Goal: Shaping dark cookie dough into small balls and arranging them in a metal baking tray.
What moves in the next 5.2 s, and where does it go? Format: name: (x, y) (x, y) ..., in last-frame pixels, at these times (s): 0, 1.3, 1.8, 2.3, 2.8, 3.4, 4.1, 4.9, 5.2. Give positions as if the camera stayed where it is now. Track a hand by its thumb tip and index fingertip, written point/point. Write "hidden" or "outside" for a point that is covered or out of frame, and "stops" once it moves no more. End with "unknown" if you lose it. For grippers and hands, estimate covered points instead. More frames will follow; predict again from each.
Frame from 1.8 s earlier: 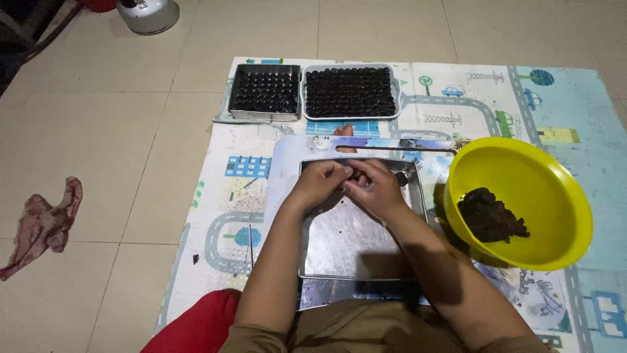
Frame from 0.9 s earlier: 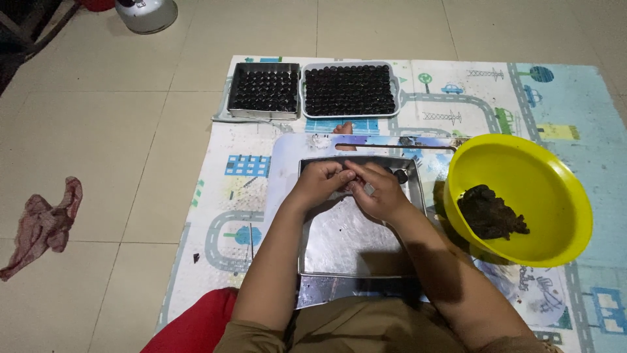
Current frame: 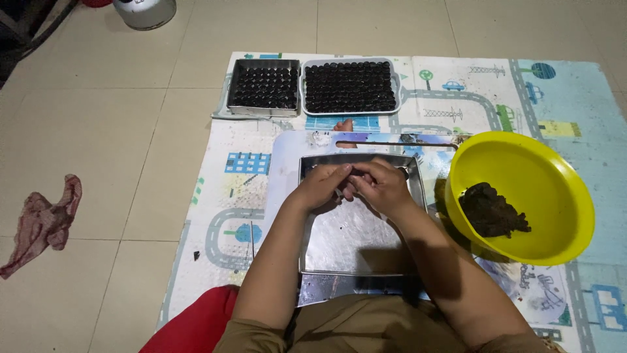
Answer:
left hand: (351, 165)/(355, 186) (356, 179)/(350, 179) (355, 173)/(358, 170) (353, 176)/(347, 144) (356, 171)/(361, 170) (356, 171)/(353, 184) (357, 175)/(352, 192) (360, 175)/(354, 189) (360, 177)/(360, 185)
right hand: (353, 177)/(354, 167) (350, 184)/(346, 156) (356, 179)/(351, 154) (351, 184)/(347, 160) (351, 183)/(351, 155) (354, 179)/(351, 161) (351, 183)/(348, 164) (351, 183)/(351, 158) (352, 181)/(349, 166)

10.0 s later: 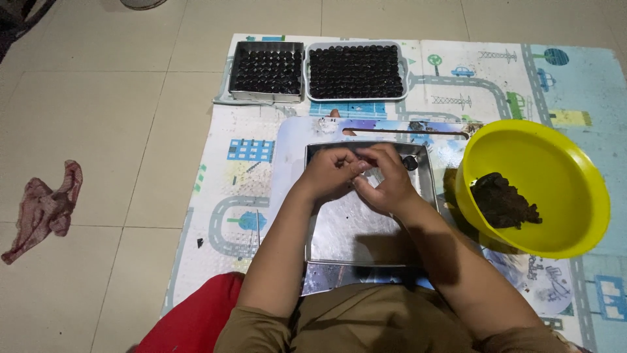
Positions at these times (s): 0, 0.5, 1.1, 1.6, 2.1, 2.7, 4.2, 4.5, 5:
right hand: (353, 177)/(357, 154) (359, 174)/(355, 159) (358, 175)/(356, 159) (360, 173)/(355, 156) (358, 173)/(359, 157) (360, 172)/(361, 157) (361, 177)/(364, 161) (365, 176)/(362, 166) (374, 172)/(363, 170)

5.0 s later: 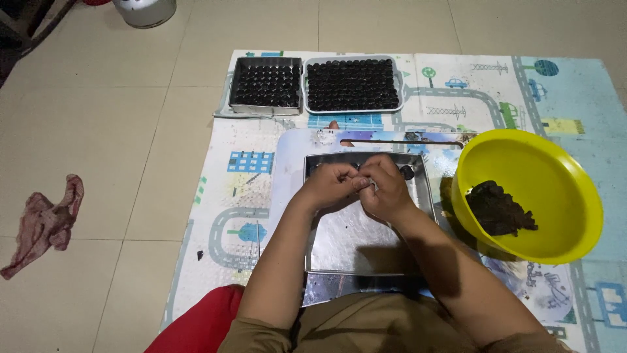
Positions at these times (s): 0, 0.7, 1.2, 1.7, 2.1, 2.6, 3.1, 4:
small piece of dark cookie dough: hidden hidden (371, 179) (369, 179) (365, 173) (363, 168) stops
left hand: (365, 183)/(359, 186) (366, 183)/(359, 185) (365, 183)/(362, 183) (363, 184)/(362, 186) (362, 178)/(362, 178) (360, 174)/(362, 173) (361, 178)/(358, 179) (364, 177)/(364, 175)
right hand: (371, 182)/(359, 180) (369, 177)/(361, 178) (377, 181)/(364, 179) (377, 183)/(365, 180) (377, 180)/(368, 172) (360, 180)/(368, 166) (356, 182)/(354, 162) (356, 180)/(358, 151)

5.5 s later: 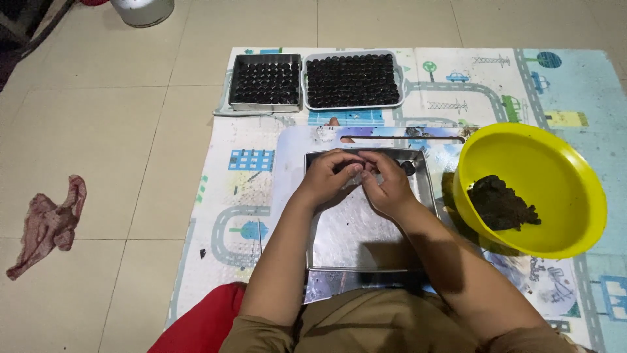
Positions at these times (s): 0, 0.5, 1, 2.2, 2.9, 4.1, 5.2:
right hand: (363, 172)/(359, 154) (363, 172)/(360, 152) (367, 170)/(361, 154) (369, 166)/(361, 164) (364, 165)/(360, 160) (364, 166)/(363, 160) (364, 167)/(359, 173)

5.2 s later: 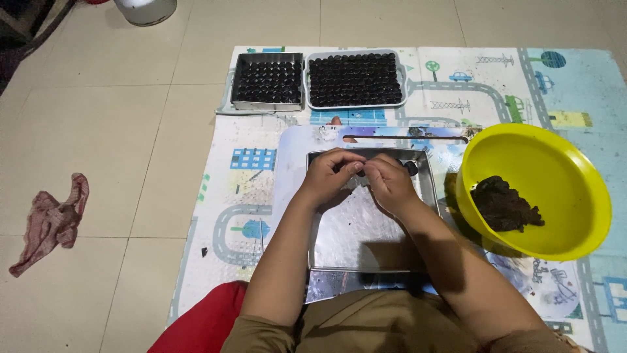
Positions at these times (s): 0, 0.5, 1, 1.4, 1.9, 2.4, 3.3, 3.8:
right hand: (367, 166)/(362, 172) (361, 172)/(359, 179) (361, 171)/(357, 176) (360, 175)/(357, 175) (370, 165)/(366, 166) (369, 164)/(369, 156) stops

